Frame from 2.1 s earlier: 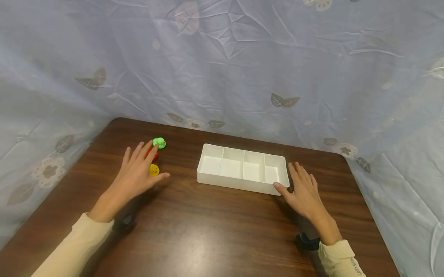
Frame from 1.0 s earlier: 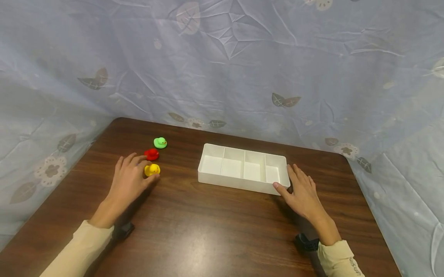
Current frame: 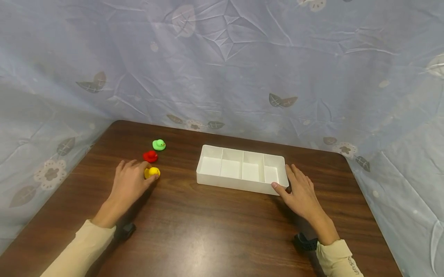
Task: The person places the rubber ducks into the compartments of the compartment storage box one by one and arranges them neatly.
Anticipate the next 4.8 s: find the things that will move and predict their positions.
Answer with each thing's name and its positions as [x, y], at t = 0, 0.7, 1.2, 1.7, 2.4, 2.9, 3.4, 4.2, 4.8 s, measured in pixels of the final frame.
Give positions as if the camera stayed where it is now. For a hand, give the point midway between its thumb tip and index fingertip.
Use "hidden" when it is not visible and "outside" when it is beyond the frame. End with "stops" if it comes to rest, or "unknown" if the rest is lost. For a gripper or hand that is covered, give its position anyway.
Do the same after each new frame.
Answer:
yellow rubber duck: [153, 173] [152, 173] [158, 161] [173, 154] [201, 147] [230, 149] [260, 160] [275, 170] [277, 172]
left hand: [153, 171] [152, 170] [158, 161] [173, 153] [202, 146] [231, 150] [261, 160] [276, 171] [276, 173]

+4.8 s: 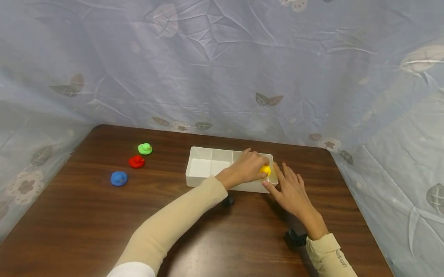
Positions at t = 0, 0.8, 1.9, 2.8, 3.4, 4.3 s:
left hand: [265, 172] [262, 167] [264, 168] [252, 161] [232, 155] [198, 151]

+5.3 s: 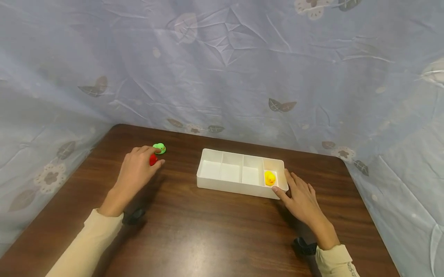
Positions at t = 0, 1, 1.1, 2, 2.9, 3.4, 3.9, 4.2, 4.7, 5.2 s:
blue rubber duck: [134, 175] [134, 175] [134, 175] [134, 175] [137, 168] [144, 164] [158, 160] [164, 159] [171, 156] [186, 154]
left hand: [161, 157] [140, 164] [140, 165] [137, 173] [139, 166] [146, 164] [158, 160] [163, 158] [173, 156] [188, 154]

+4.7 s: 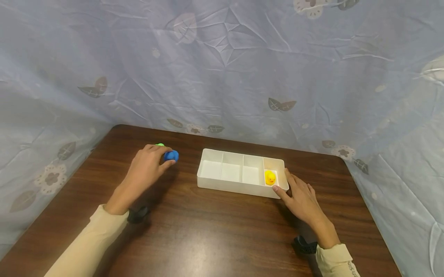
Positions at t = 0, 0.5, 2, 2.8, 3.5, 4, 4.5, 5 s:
blue rubber duck: [171, 156] [186, 154] [221, 155] [241, 162] [251, 167] [254, 170] stops
left hand: [173, 156] [188, 154] [224, 154] [244, 162] [253, 166] [255, 171] [256, 172] [257, 168]

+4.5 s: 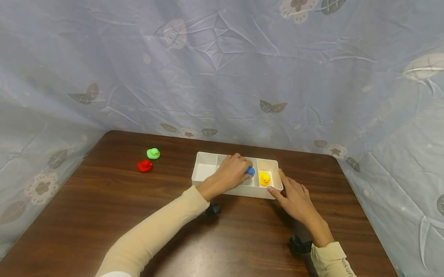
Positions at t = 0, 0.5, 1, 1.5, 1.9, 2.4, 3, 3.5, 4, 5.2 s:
blue rubber duck: [249, 172] [248, 172] [245, 182] [248, 182] [246, 180] stops
left hand: [250, 174] [251, 170] [247, 179] [247, 183] [247, 177] [248, 176] [246, 166] [221, 154] [186, 154] [147, 164]

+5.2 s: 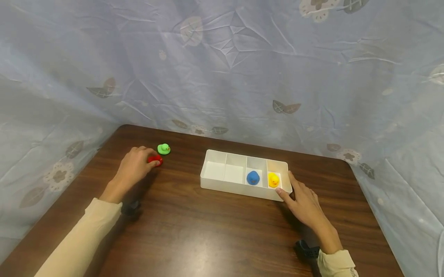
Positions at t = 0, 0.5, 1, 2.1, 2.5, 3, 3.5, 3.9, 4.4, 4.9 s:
red rubber duck: [155, 160] [156, 158] [156, 159] [185, 151] [201, 154] [219, 157] [230, 162] [234, 165] [235, 166] [236, 170]
left hand: [158, 159] [159, 158] [158, 157] [187, 151] [203, 154] [220, 158] [232, 163] [235, 166] [236, 168] [237, 170]

